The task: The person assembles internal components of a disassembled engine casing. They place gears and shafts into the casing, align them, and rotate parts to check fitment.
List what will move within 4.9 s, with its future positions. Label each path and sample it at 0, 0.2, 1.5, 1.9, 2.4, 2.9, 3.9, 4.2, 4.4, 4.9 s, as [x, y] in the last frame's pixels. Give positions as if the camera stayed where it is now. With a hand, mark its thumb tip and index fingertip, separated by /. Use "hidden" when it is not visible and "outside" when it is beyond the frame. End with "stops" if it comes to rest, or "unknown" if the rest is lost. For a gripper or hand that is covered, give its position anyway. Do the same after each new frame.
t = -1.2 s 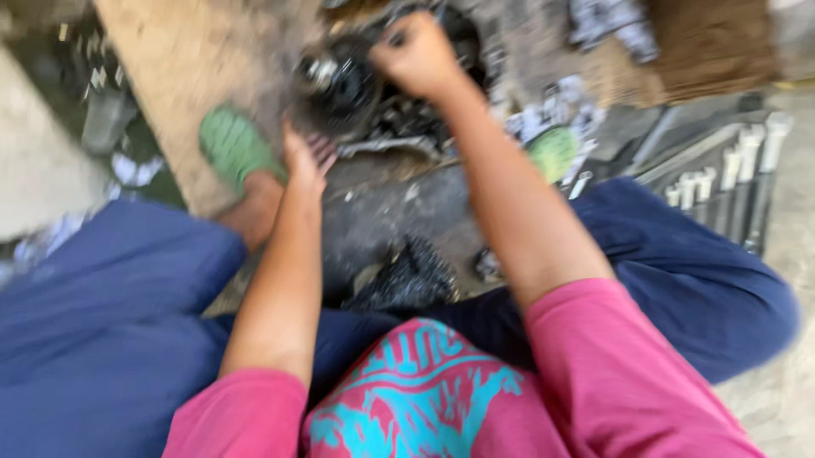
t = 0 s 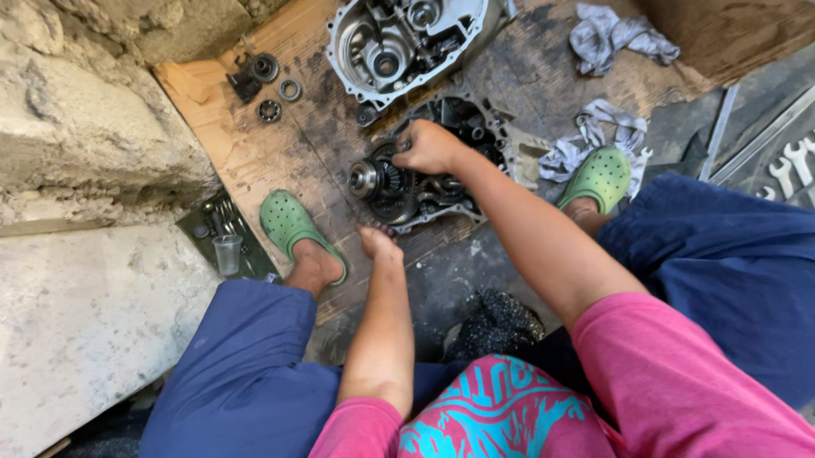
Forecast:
steel gear shaft: [410, 151] [410, 150] [406, 154] [408, 147] [422, 150] [420, 153] [425, 152] [420, 160] [422, 157] [427, 155]
left hand: [347, 214]/[374, 215] [347, 208]/[377, 211] [339, 205]/[372, 205] [336, 203]/[368, 201] [337, 202]/[368, 199] [338, 203]/[369, 204] stops
right hand: [395, 161]/[403, 157] [390, 156]/[398, 143] [383, 164]/[394, 161] [377, 159]/[410, 164] [389, 127]/[406, 146] [386, 140]/[407, 153] [391, 133]/[405, 149] [386, 153]/[411, 163] [389, 148]/[411, 152] [397, 168]/[416, 171]

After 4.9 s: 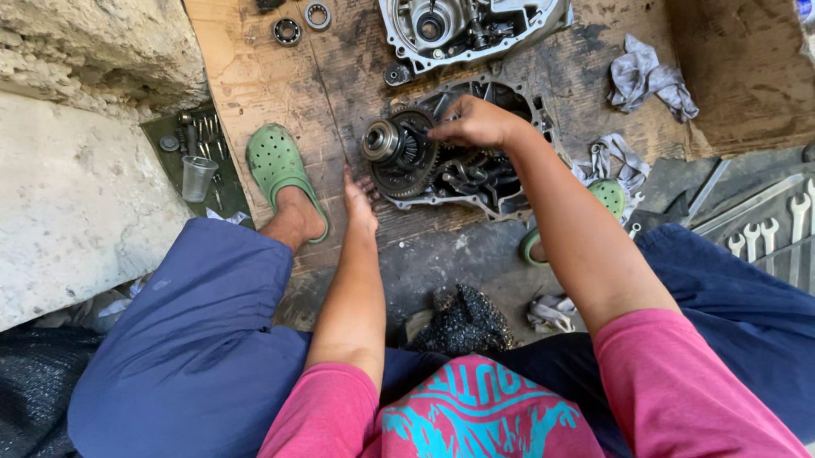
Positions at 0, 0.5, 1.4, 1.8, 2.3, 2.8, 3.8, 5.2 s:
left hand: [342, 153]/[374, 167] [341, 154]/[374, 168] [436, 156]/[438, 174] [414, 150]/[423, 163] [409, 147]/[419, 162] [428, 149]/[439, 167] [425, 141]/[438, 163] [413, 137]/[438, 166]
right hand: [427, 136]/[444, 146] [424, 122]/[446, 124] [485, 150]/[503, 140] [482, 194]/[507, 168] [485, 197]/[513, 177] [497, 188]/[507, 192] [485, 186]/[502, 178] [425, 121]/[459, 139]

